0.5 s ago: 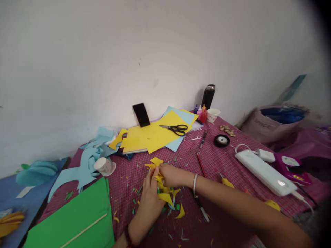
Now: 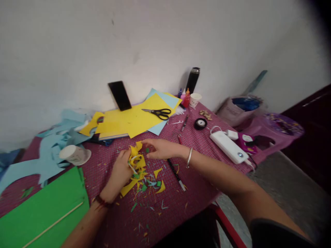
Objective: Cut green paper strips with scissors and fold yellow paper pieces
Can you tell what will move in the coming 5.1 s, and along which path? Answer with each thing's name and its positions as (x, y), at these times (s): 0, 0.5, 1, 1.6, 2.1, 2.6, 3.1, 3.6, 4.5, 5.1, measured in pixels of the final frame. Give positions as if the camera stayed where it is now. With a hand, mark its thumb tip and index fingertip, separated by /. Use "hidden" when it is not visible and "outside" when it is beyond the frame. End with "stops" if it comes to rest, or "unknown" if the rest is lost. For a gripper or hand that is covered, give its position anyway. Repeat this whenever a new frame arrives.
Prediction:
pile of paper scraps: (138, 165) (141, 166) (140, 174) (131, 159) (125, 160) (124, 160) (125, 161) (122, 162) (127, 167) (130, 172)
black marker pen: (176, 174) (176, 174) (176, 174) (176, 174) (176, 174) (176, 174) (174, 165) (189, 141) (196, 147) (196, 147)
cut-out yellow paper offcut: (92, 124) (92, 124) (90, 129) (132, 123) hidden hidden hidden hidden hidden hidden
left hand: (136, 162)/(136, 154) (134, 162)/(141, 155) (141, 166)/(145, 153) (133, 156)/(133, 153) (131, 156)/(129, 150) (127, 154)/(124, 150) (126, 159)/(127, 158) (122, 159)/(122, 158) (127, 158)/(128, 157) (132, 159)/(131, 160)
right hand: (148, 157)/(141, 147) (131, 135)/(127, 131) (92, 122)/(93, 112) (134, 119)/(134, 121) (130, 151)/(129, 154) (163, 190)/(149, 178) (182, 176)/(173, 167) (188, 155)/(185, 146) (133, 180)/(133, 174) (130, 178)/(128, 177)

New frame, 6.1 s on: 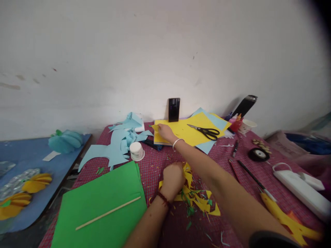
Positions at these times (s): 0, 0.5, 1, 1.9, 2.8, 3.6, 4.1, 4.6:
rectangular yellow paper piece: (156, 129) (210, 169) (219, 185) (215, 178) (216, 181) (216, 177) (216, 178) (214, 182)
left hand: (183, 172)/(183, 169) (184, 173)/(184, 170) (185, 171)/(183, 170) (182, 173)/(181, 171) (184, 173)/(181, 166) (207, 171)/(202, 178) unknown
right hand: (156, 129)/(158, 127) (202, 162)/(203, 161) (212, 177)/(213, 175) (213, 172)/(212, 170) (216, 181)/(211, 171) (219, 174)/(216, 167) (218, 175)/(216, 169) (217, 179)/(215, 175)

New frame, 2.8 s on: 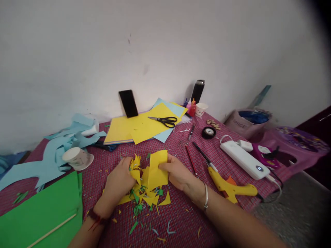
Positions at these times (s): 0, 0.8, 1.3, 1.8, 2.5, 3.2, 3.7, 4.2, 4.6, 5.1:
pile of paper scraps: (139, 178) (144, 190) stops
rectangular yellow paper piece: (158, 169) (158, 165) (158, 166) (155, 171) (151, 184) (152, 181) (149, 175) (146, 187) (139, 196) (141, 161)
left hand: (135, 170)/(134, 163) (135, 162)/(134, 172) unknown
right hand: (158, 169)/(154, 160) (160, 161)/(159, 155) (160, 162)/(159, 156) (158, 167)/(157, 164) (152, 178)/(149, 173) (159, 176)/(158, 172) (160, 158)/(145, 166) (158, 164)/(136, 185) (150, 188)/(137, 182) (137, 165)/(135, 159)

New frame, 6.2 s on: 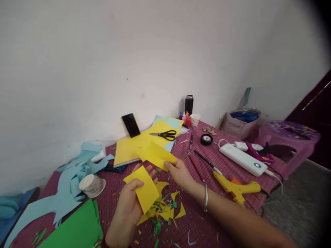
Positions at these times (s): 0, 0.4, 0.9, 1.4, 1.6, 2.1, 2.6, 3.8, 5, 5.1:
rectangular yellow paper piece: (158, 156) (153, 168) (153, 167) (149, 185) (149, 184) (148, 188) (149, 187) (157, 200) (163, 194) (163, 194)
rectangular yellow paper piece: (143, 187) (142, 188) (143, 197) (136, 222) (131, 217) (138, 223) (140, 222) (143, 220) (147, 217) (148, 217)
left hand: (146, 181)/(142, 165) (146, 170)/(143, 175) (150, 178)/(142, 180) (135, 196)/(131, 188) (134, 190)/(128, 186) (146, 199)/(139, 193) (143, 194)/(141, 192) (149, 198)/(144, 195) (157, 204)/(156, 209) (159, 206)/(158, 209)
right hand: (163, 162)/(158, 158) (164, 173)/(154, 163) (158, 175)/(155, 174) (157, 193)/(151, 188) (155, 194)/(149, 187) (157, 191)/(157, 191) (154, 195)/(152, 194) unknown

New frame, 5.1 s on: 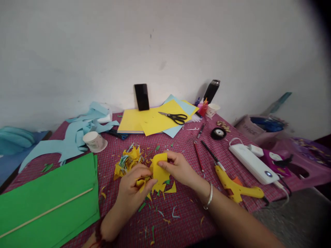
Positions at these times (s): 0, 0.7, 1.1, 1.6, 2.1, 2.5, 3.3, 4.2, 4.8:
rectangular yellow paper piece: (160, 169) (158, 175) (157, 176) (161, 165) (156, 171) (162, 160) (155, 170) (157, 174) (156, 176)
rectangular yellow paper piece: (141, 183) (146, 190) (146, 190) (125, 198) (149, 193) (154, 181) (153, 180) (157, 178) (156, 178)
left hand: (154, 177)/(153, 180) (155, 175)/(151, 179) (155, 174)/(151, 178) (118, 160)/(153, 163) (144, 166)/(148, 163) (152, 173)/(149, 168) (148, 172)/(146, 177) stops
right hand: (158, 163)/(160, 166) (163, 155)/(162, 156) (157, 165)/(159, 170) (165, 154)/(167, 153) (151, 183)/(154, 180) (157, 167)/(162, 173) (161, 165)/(161, 149) (158, 165)/(158, 171) (159, 163)/(156, 169)

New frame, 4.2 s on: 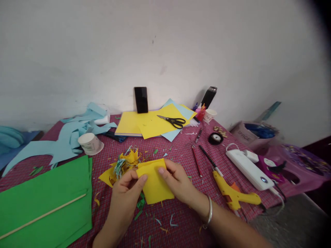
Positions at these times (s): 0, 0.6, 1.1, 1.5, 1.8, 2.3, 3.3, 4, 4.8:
rectangular yellow paper piece: (156, 179) (155, 181) (154, 186) (157, 190) (153, 189) (155, 184) (161, 174) (152, 168) (153, 180)
rectangular yellow paper piece: (156, 183) (155, 183) (154, 187) (157, 191) (153, 190) (155, 185) (161, 176) (152, 169) (153, 182)
left hand: (147, 176)/(143, 182) (147, 175)/(145, 181) (145, 176)/(145, 175) (143, 176)/(146, 170) (141, 174)/(139, 169) (151, 178)/(153, 173) (163, 187)/(161, 186) (147, 173)/(146, 168) (149, 182)/(142, 155)
right hand: (158, 169)/(157, 176) (159, 167)/(155, 174) (159, 169)/(157, 180) (157, 169)/(157, 180) (153, 173)/(155, 183) (159, 166)/(155, 173) (168, 157)/(156, 161) (164, 160)/(160, 158) (157, 172)/(152, 175)

